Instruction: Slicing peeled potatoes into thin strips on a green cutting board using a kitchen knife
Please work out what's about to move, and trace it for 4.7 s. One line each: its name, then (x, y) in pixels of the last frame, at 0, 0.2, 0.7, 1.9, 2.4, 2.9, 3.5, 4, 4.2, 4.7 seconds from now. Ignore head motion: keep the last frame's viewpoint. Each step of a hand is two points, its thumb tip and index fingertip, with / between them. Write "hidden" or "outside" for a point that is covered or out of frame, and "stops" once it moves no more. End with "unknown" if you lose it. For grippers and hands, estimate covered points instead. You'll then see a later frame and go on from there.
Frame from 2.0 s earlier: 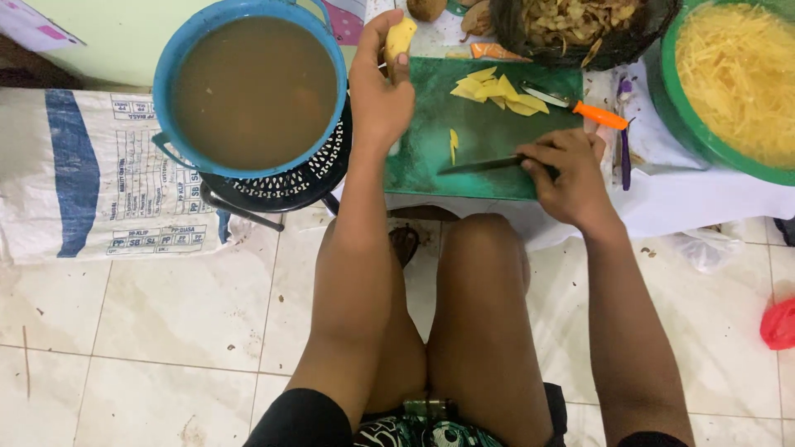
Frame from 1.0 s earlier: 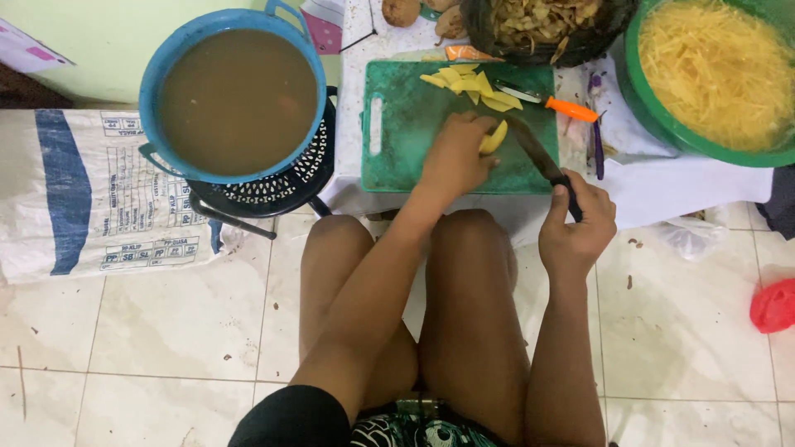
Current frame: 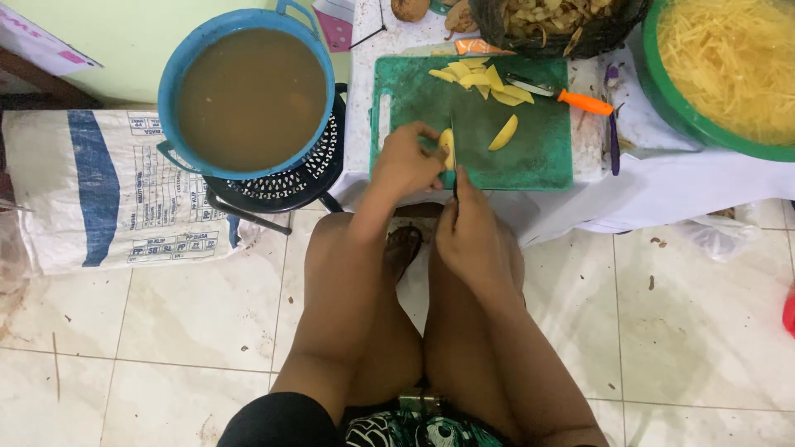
black-handled kitchen knife: (453, 161) (455, 160) (459, 149) (456, 153) (452, 141) (456, 158) (457, 174) (485, 150) (486, 150) (480, 156)
thin potato slice: hidden hidden hidden hidden hidden hidden (457, 150) (476, 121) (476, 120) (494, 130)
left hand: (439, 152)/(434, 142) (440, 150)/(436, 145) (438, 143)/(436, 136) (437, 141)/(435, 137) (437, 139)/(436, 136) (439, 142)/(437, 138) (439, 142)/(437, 138) (462, 156)/(473, 138) (464, 157)/(473, 132) (468, 144)/(484, 98)
right hand: (455, 208)/(461, 170) (459, 199)/(461, 169) (461, 196)/(464, 159) (457, 208)/(458, 169) (451, 193)/(457, 150) (460, 213)/(467, 163) (459, 226)/(460, 187) (481, 200)/(478, 167) (483, 196)/(476, 163) (474, 204)/(483, 167)

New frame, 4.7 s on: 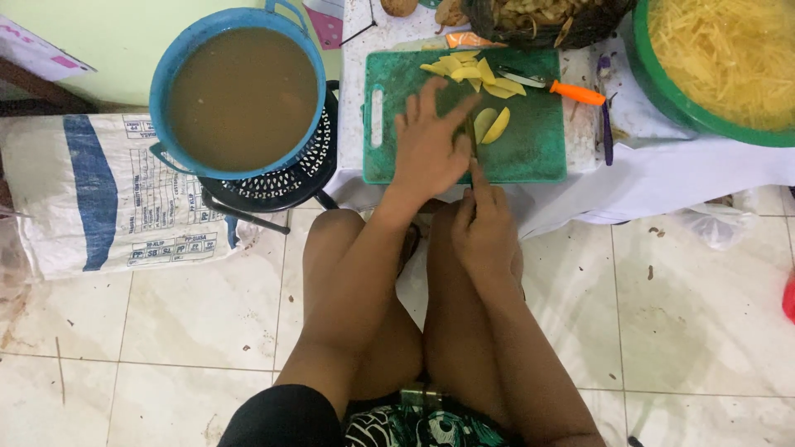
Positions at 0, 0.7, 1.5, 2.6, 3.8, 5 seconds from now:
black-handled kitchen knife: (473, 151) (450, 156) (447, 153) (446, 154) (478, 147) (451, 154)
left hand: (461, 140)/(476, 94) (433, 137)/(431, 133) (432, 136)/(428, 136) (429, 132)/(427, 138) (457, 135)/(452, 125) (434, 145)/(432, 143)
right hand: (469, 200)/(476, 163) (458, 195)/(456, 159) (452, 201)/(451, 160) (458, 205)/(456, 160) (477, 195)/(472, 166) (455, 197)/(456, 165)

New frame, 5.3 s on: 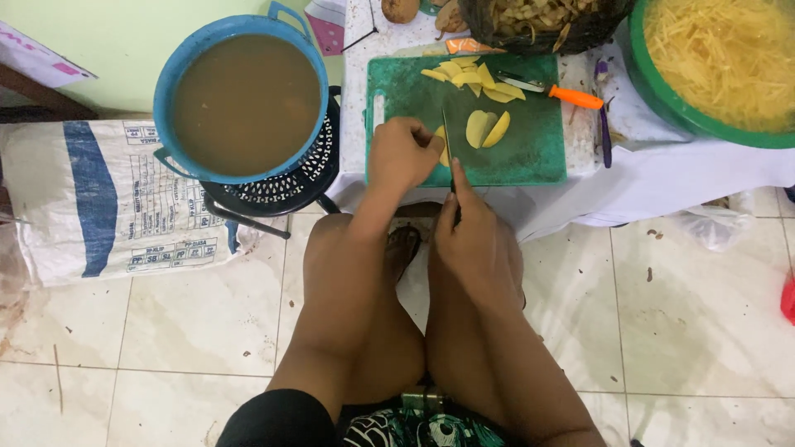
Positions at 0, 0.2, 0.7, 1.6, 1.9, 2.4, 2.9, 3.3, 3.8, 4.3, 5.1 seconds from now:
black-handled kitchen knife: (448, 154) (450, 154) (449, 154) (449, 158) (446, 156) (449, 167) (476, 159) (484, 153) (472, 173) (452, 160) (450, 156)
thin potato slice: hidden hidden hidden hidden hidden (448, 144) (473, 121) (485, 114) (475, 128) stops
left hand: (429, 144)/(428, 149) (429, 141)/(429, 147) (433, 139)/(431, 143) (429, 140)/(428, 144) (432, 140)/(428, 145) (431, 139)/(429, 146) (435, 143)/(434, 144) (476, 133)/(479, 123) (454, 106)/(444, 77) (432, 139)/(432, 141) (434, 139)/(432, 140)
right hand: (457, 203)/(457, 164) (457, 202)/(453, 165) (452, 203)/(452, 165) (461, 209)/(459, 164) (454, 213)/(452, 171) (455, 215)/(450, 176) (481, 205)/(478, 170) (484, 201)/(480, 166) (470, 211)/(480, 169) (465, 201)/(461, 165) (458, 205)/(457, 164)

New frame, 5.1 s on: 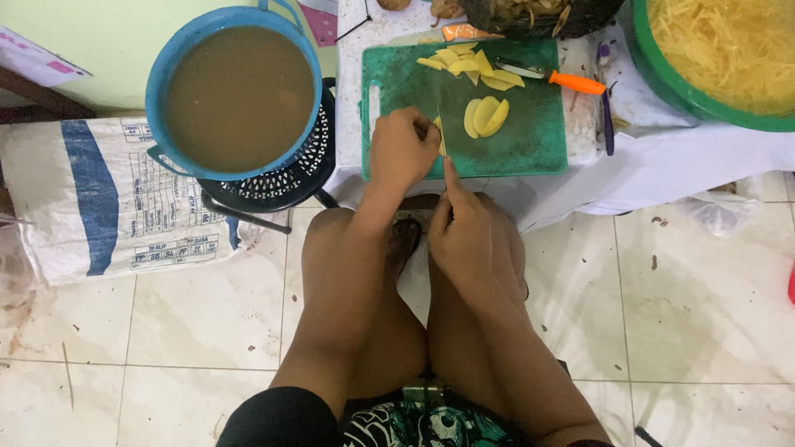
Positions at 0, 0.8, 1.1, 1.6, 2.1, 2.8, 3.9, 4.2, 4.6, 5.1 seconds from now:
black-handled kitchen knife: (445, 149) (441, 141) (444, 151) (442, 140) (444, 153) (468, 155) (471, 154) (462, 155) (452, 153) (448, 149)
thin potato slice: hidden hidden hidden hidden (443, 136) (466, 132) (472, 119) stops
left hand: (429, 132)/(427, 133) (425, 130)/(423, 134) (426, 132)/(425, 136) (426, 131)/(423, 135) (426, 130)/(424, 136) (432, 128)/(429, 121) (447, 94)/(432, 86) (426, 132)/(426, 128) (429, 136)/(430, 130) (430, 132)/(431, 135)
right hand: (453, 199)/(452, 157) (441, 192)/(443, 150) (453, 204)/(453, 154) (443, 185)/(443, 150) (457, 200)/(455, 159) (473, 199)/(467, 167) (470, 194)/(479, 160) (469, 186)/(469, 159) (462, 193)/(463, 161) (465, 198)/(460, 151)

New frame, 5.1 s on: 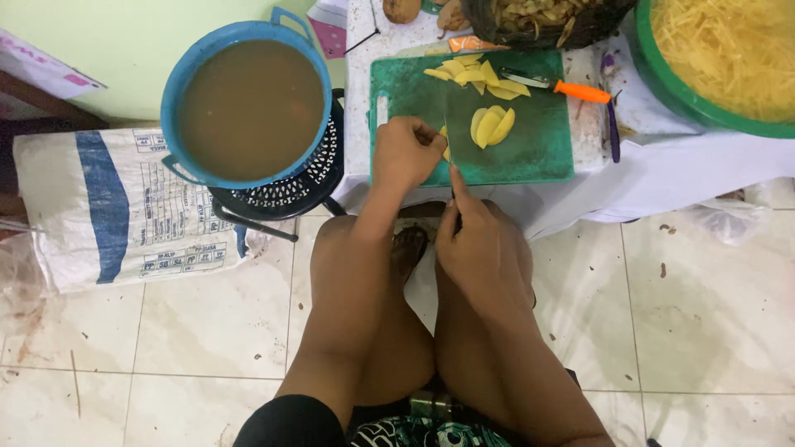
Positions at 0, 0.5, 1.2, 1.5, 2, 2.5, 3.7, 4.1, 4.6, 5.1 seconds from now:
thin potato slice: hidden hidden hidden hidden (443, 138) (461, 138) (489, 114) stops
right hand: (468, 207)/(463, 160) (451, 205)/(449, 166) (462, 207)/(453, 160) (452, 197)/(449, 158) (452, 200)/(448, 163) (468, 202)/(461, 168) (454, 208)/(457, 172) (457, 212)/(457, 167) (451, 208)/(451, 164) (454, 202)/(456, 160)

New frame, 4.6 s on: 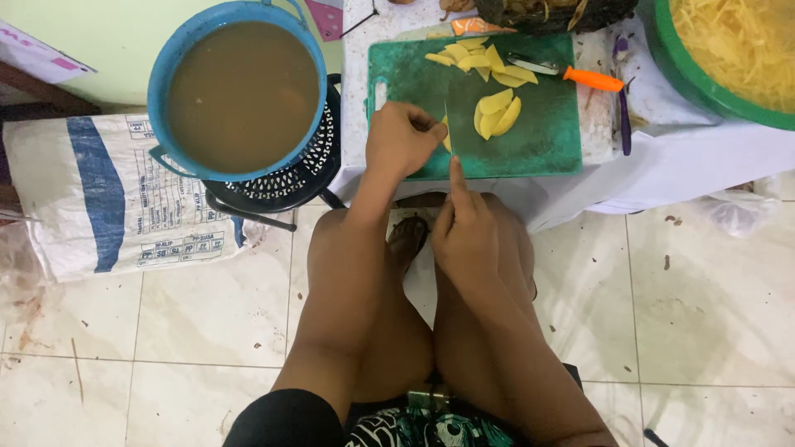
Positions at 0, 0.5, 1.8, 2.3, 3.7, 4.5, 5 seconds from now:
black-handled kitchen knife: (452, 149) (450, 144) (476, 141) (476, 140) (450, 147) stops
left hand: (438, 128)/(432, 129) (435, 127)/(434, 130) (460, 125)/(439, 88) (488, 96)/(446, 62) (437, 128)/(433, 129) stops
right hand: (455, 202)/(456, 156) (459, 196)/(461, 151) (475, 198)/(473, 157) (477, 198)/(479, 155) (451, 200)/(453, 155) (448, 193)/(455, 152) (448, 191)/(455, 149)

